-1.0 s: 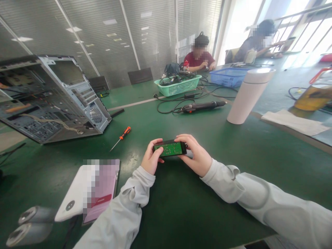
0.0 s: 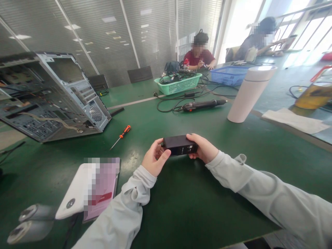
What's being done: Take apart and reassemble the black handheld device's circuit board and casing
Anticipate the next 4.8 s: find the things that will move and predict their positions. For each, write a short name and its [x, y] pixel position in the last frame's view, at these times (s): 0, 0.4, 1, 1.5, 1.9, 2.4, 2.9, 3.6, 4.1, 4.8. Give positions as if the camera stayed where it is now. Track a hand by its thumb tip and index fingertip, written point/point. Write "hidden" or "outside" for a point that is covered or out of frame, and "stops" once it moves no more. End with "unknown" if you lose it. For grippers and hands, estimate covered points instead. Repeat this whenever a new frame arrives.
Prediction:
black plastic device casing: [179, 145] [175, 151] [175, 148] [175, 146] [176, 147] [177, 152] [178, 153] [177, 154] [176, 161] [180, 159]
green circuit board with small screen: [167, 150] [166, 150] [170, 147] [173, 143] [174, 145] [176, 150] [177, 150] [176, 150] [171, 149] [161, 144]
left hand: [171, 149]/[166, 140] [156, 140]/[161, 155] [165, 145]/[164, 142] [166, 147]/[162, 143] [167, 147]/[163, 144] [168, 149]/[165, 145] [170, 149]/[166, 146] [169, 147]/[164, 145] [166, 144]/[169, 144] [157, 138]/[163, 147]
right hand: [183, 135]/[187, 141] [183, 142]/[182, 159] [180, 142]/[182, 141] [181, 149]/[179, 138] [179, 152]/[178, 140] [178, 156]/[177, 146] [178, 157]/[177, 148] [176, 158]/[178, 149] [177, 149]/[177, 149] [177, 144]/[176, 149]

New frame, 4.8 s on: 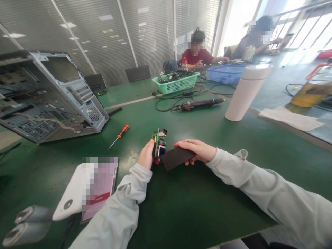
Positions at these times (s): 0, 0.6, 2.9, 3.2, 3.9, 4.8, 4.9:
black plastic device casing: [177, 158] [181, 140] hidden [309, 145] stops
green circuit board with small screen: [159, 143] [153, 140] [157, 142] [162, 145] [169, 157] [167, 154] [168, 154]
left hand: [155, 137]/[161, 146] [146, 140]/[156, 144] [150, 139]/[159, 146] [155, 139]/[161, 150] [166, 147]/[167, 159] [153, 136]/[165, 145] [154, 136]/[165, 146]
right hand: [175, 143]/[174, 148] [185, 137]/[174, 146] unknown

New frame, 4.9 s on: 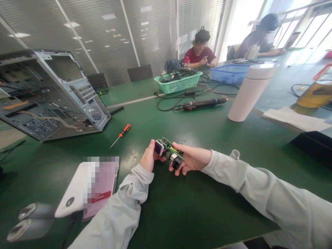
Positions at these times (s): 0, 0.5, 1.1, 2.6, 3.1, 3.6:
black plastic device casing: [315, 147] [315, 147] [315, 147] [315, 147] [290, 142] [274, 138]
green circuit board with small screen: [169, 154] [177, 158] [179, 156] hidden hidden [276, 132]
left hand: [155, 136]/[166, 146] [164, 143]/[170, 148] [162, 141]/[173, 147] [169, 150]/[172, 150] stops

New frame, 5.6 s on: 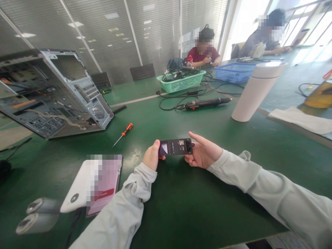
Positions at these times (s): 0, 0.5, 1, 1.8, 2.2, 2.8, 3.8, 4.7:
black plastic device casing: [176, 147] [179, 147] [178, 147] [180, 145] [179, 144] [181, 152] [182, 161] hidden
green circuit board with small screen: [168, 147] [177, 140] [178, 146] [179, 144] [179, 143] [177, 144] [174, 150] [158, 139]
left hand: [157, 139]/[164, 153] [177, 158]/[169, 144] [170, 157]/[171, 147] [176, 156]/[172, 143] [172, 150]/[169, 142] [169, 145]/[167, 147] [170, 148]/[171, 153] [151, 138]/[161, 144]
right hand: [185, 133]/[184, 148] [183, 141]/[185, 136] [185, 146]/[184, 136] [188, 143]/[185, 135] [187, 140]/[187, 136] [180, 147]/[181, 140] [179, 151]/[179, 149] unknown

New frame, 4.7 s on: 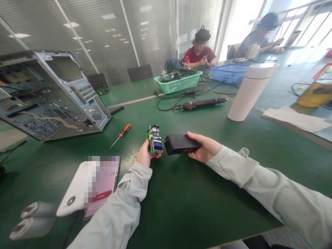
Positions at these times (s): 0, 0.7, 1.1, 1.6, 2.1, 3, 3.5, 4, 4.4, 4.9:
black plastic device casing: hidden [180, 138] [182, 139] [188, 140] [184, 139] [204, 130] [243, 136] [311, 145] stops
green circuit board with small screen: [155, 140] [156, 140] [156, 140] [156, 140] [156, 140] [156, 140] [157, 140] [163, 146] [171, 162] [175, 150]
left hand: [148, 138]/[158, 145] [150, 137]/[157, 143] [150, 137]/[156, 141] [149, 139]/[156, 141] [149, 139]/[156, 141] [150, 138]/[157, 141] [150, 138]/[157, 142] [157, 139]/[163, 148] [170, 150]/[173, 155] [162, 141]/[163, 150]

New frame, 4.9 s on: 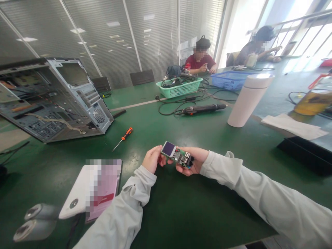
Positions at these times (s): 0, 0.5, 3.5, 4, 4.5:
black plastic device casing: [307, 154] [307, 154] hidden [269, 135] [166, 151]
green circuit board with small screen: [177, 155] [175, 153] hidden [271, 133] [164, 157]
left hand: [164, 146]/[165, 155] [162, 144]/[165, 152] [170, 151]/[170, 152] [170, 151]/[170, 152] [149, 140]/[161, 143]

